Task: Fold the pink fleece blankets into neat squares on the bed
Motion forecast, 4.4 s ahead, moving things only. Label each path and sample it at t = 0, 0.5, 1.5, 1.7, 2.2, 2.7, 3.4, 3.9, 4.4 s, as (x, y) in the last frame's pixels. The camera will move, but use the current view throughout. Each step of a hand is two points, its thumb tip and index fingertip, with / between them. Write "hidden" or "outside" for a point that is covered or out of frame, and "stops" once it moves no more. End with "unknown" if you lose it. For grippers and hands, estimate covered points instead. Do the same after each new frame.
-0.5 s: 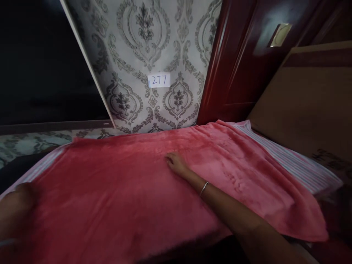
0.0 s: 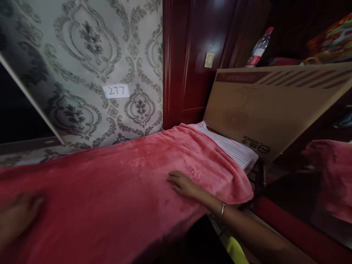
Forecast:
pink fleece blanket: (149, 183) (150, 182) (146, 175) (146, 174) (151, 175) (147, 186) (153, 186) stops
right hand: (172, 186)/(165, 183) (235, 155)/(232, 152) unknown

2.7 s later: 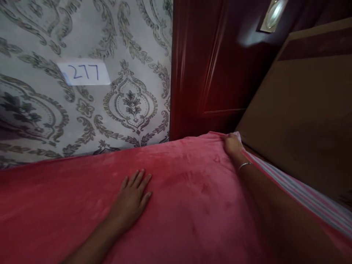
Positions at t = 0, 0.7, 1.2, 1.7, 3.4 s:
pink fleece blanket: (127, 231) (138, 230) (139, 227) (141, 229) (129, 235)
left hand: (149, 192)/(151, 175) (150, 190)/(148, 174) (149, 192)/(148, 176) (148, 193)/(148, 176) outside/(129, 232)
right hand: (223, 140)/(219, 138) (229, 147)/(224, 140) (215, 136)/(218, 132) (217, 131)/(219, 133) (334, 217)/(331, 218)

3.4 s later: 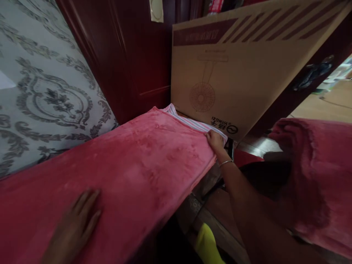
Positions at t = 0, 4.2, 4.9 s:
pink fleece blanket: (102, 198) (91, 222) (94, 208)
left hand: (95, 217)/(99, 196) outside outside
right hand: (205, 135)/(207, 136) (153, 169)/(156, 170) (51, 248)/(47, 242)

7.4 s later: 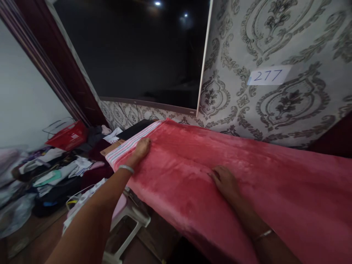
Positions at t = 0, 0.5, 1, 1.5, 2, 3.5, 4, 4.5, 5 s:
pink fleece blanket: (250, 189) (252, 189) (258, 190) (277, 202) (287, 219) outside hidden outside (283, 184)
left hand: (149, 143)/(151, 144) (151, 139)/(150, 140) (154, 143)/(148, 139) (139, 147)/(143, 147) (132, 158)/(138, 155) (113, 129)/(119, 125) (105, 42)/(92, 39) (151, 71)/(146, 69) (164, 116)/(163, 114)
right hand: (210, 171)/(210, 174) (214, 169)/(213, 173) (222, 168)/(220, 170) (232, 174)/(228, 175) (239, 196)/(233, 192) (291, 190)/(280, 184) unknown

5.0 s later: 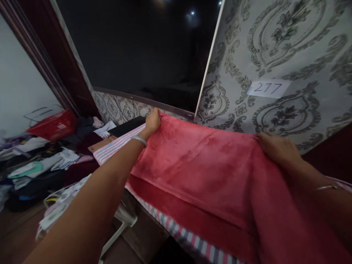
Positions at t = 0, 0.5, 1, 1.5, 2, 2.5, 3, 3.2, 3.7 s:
pink fleece blanket: (272, 198) (257, 200) (264, 210) (279, 222) (285, 226) (294, 226) (294, 229) (293, 229) (272, 218)
left hand: (161, 116)/(161, 114) (158, 141)/(157, 138) (141, 168)/(136, 167) (135, 168)/(131, 171) (130, 174)/(128, 175) (135, 172)/(132, 167) (136, 171)/(129, 169) (137, 172)/(132, 165) (136, 172)/(133, 166)
right hand: (253, 139)/(256, 141) (229, 165)/(224, 164) (233, 209)/(227, 200) (258, 229)/(242, 214) (265, 241)/(250, 222) (249, 243)/(242, 228) (255, 246)/(244, 235) (240, 239)/(234, 227) (195, 209)/(186, 203)

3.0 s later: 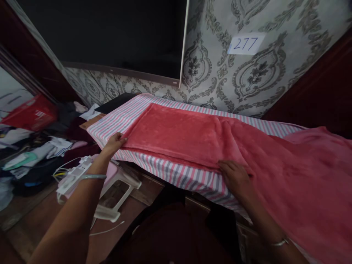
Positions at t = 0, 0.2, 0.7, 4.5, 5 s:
pink fleece blanket: (245, 150) (244, 150) (233, 148) (215, 103) (208, 134)
left hand: (130, 138)/(123, 137) (130, 138)/(125, 135) (129, 138)/(126, 135) (101, 60)/(101, 53) unknown
right hand: (222, 168)/(216, 165) (211, 165)/(208, 161) (181, 155)/(175, 154) (219, 78)/(213, 76) (181, 146)/(174, 145)

